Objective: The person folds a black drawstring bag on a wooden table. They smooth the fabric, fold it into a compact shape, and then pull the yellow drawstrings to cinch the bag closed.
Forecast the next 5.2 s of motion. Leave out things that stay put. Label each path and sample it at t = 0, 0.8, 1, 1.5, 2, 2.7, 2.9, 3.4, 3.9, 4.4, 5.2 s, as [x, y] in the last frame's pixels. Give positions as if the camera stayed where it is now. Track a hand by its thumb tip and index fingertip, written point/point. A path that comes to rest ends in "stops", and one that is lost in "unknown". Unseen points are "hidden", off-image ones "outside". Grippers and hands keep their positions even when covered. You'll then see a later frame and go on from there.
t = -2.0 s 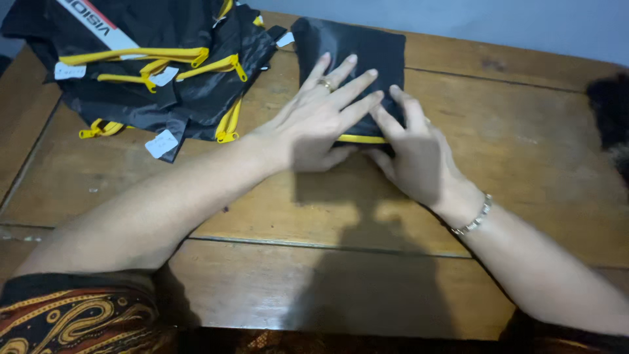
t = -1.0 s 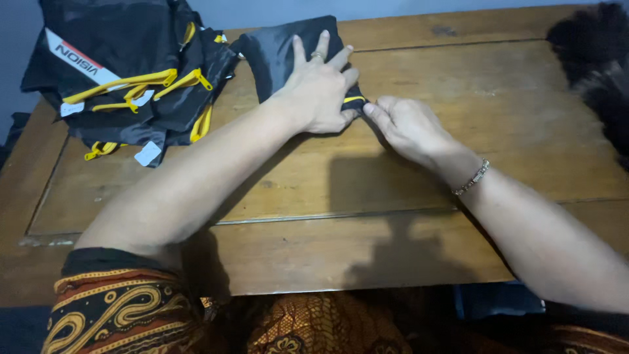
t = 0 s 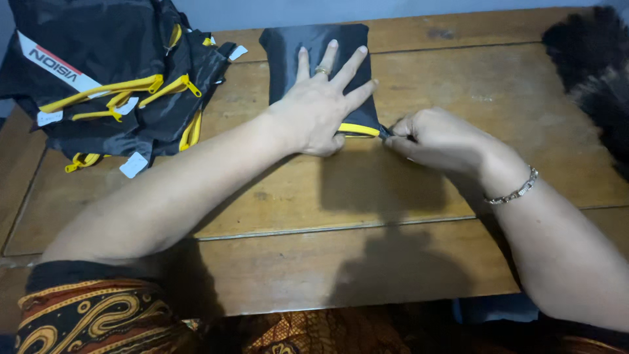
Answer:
black pouch with yellow zipper: [320, 83] [335, 83] [335, 84] [348, 97] [386, 102] [351, 130] [349, 132] [329, 129] [332, 139] [332, 146] [336, 157]
left hand: [339, 147]/[375, 87] [331, 153]/[352, 74] [319, 152]/[321, 72] [322, 98]/[317, 60] [324, 169]/[305, 46] [351, 190]/[328, 93] [348, 175]/[324, 114] [340, 164]/[311, 104] [336, 161]/[322, 111] [319, 134]/[336, 105] [286, 130]/[318, 109]
right hand: [389, 147]/[425, 152] [412, 143]/[429, 161] [386, 156]/[394, 77] [369, 113]/[385, 73] [457, 63]/[455, 50] [349, 175]/[349, 126] [346, 166]/[339, 134] [319, 153]/[306, 132] [312, 140]/[317, 143] [329, 123]/[340, 128] [390, 149]/[401, 114]

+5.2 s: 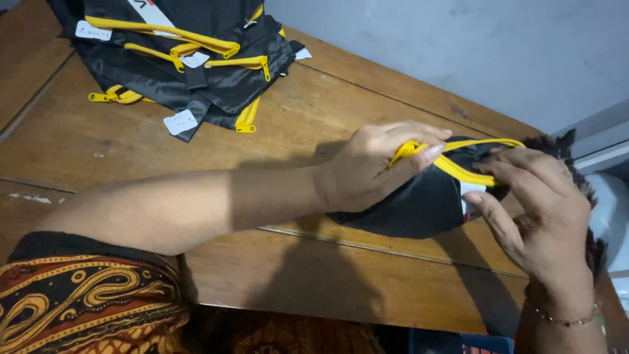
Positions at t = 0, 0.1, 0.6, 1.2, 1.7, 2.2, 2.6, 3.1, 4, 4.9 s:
black pouch with yellow zipper: [432, 191] [431, 190] [432, 209] [436, 231] [433, 221] [430, 225] [418, 239] [418, 250] [434, 216] [465, 220]
left hand: [432, 160]/[445, 150] [433, 152]/[441, 145] [512, 186]/[493, 143] [492, 252]/[477, 230] [485, 222]/[472, 218] [472, 222]/[478, 217] [473, 230]/[444, 221] [459, 243]/[465, 225] [374, 294]/[397, 190] [436, 262]/[449, 185]
right hand: [471, 198]/[486, 174] [471, 187]/[481, 174] [473, 232]/[495, 204] [506, 274]/[514, 263] [517, 246]/[518, 248] [506, 226]/[511, 228] [512, 255]/[514, 246] [496, 281]/[498, 270] [398, 254]/[467, 197] [426, 237]/[448, 224]

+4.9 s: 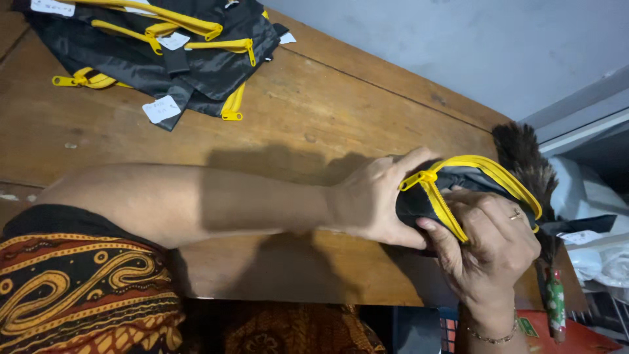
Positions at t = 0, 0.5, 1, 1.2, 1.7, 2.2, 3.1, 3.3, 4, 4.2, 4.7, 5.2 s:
black pouch with yellow zipper: [457, 205] [449, 209] [444, 206] [442, 200] [439, 214] [427, 220] [411, 202] [415, 203] [431, 197] [430, 196] [446, 200] [443, 198]
left hand: [430, 245]/[442, 171] [438, 212]/[449, 187] [437, 181]/[450, 177] [434, 168]/[444, 169] [435, 169]/[407, 192] [444, 176]/[415, 197] [441, 142]/[410, 167] [446, 151]/[420, 174] [436, 177]/[446, 170] [451, 193]/[431, 184] [460, 205]/[424, 195] [460, 193]/[436, 181]
right hand: [422, 222]/[442, 209] [441, 200]/[448, 226] [452, 180]/[466, 217] [450, 218]/[463, 183] [444, 234]/[484, 213] [467, 225]/[471, 245] [471, 241]/[496, 233] [486, 233]/[497, 230] [440, 192]/[457, 162] [450, 173]/[460, 164] [498, 166]/[486, 184] [489, 174]/[487, 191]

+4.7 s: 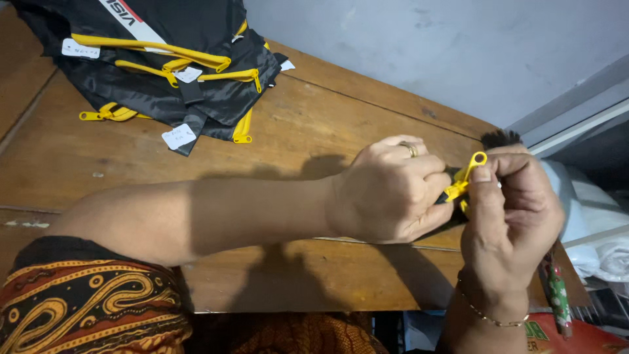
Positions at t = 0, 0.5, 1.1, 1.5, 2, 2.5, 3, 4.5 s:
black pouch with yellow zipper: [444, 202] [441, 201] [439, 190] [431, 188] [407, 188] [393, 185] [395, 191] [424, 196]
left hand: [457, 205]/[424, 198] [456, 195]/[434, 185] [436, 203]/[432, 188] [411, 226]/[422, 185] [409, 194]/[399, 182] [404, 202]/[407, 164] [406, 218]/[409, 168] [414, 206]/[411, 201]
right hand: [487, 168]/[478, 185] [480, 177]/[480, 192] [483, 173]/[481, 188] [465, 174]/[456, 192] [480, 194]/[474, 170] [416, 198]/[440, 154] [412, 210]/[434, 174] [446, 182]/[449, 198]

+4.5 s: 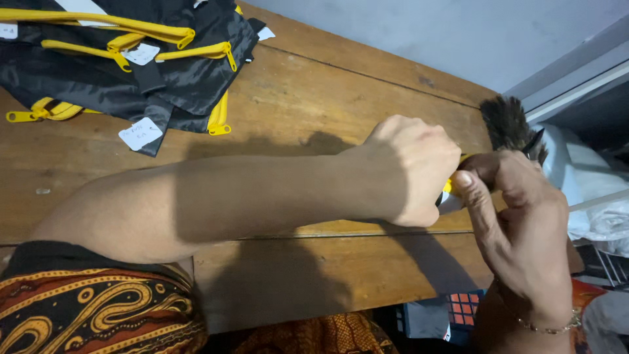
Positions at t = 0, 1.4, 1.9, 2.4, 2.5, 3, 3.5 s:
black pouch with yellow zipper: [437, 192] [362, 203] [357, 197] [359, 199] [360, 197] [370, 203] [381, 191]
left hand: [425, 202]/[421, 195] [394, 185]/[396, 167] [397, 198]/[414, 158] [408, 262]/[415, 159] [394, 275]/[417, 170] [414, 171]/[391, 127] [415, 159]/[389, 169]
right hand: [465, 178]/[467, 195] [389, 207]/[431, 127] [363, 243]/[406, 170] [410, 238]/[423, 209] [407, 243]/[462, 192] [417, 273]/[437, 211] [424, 225]/[451, 184]

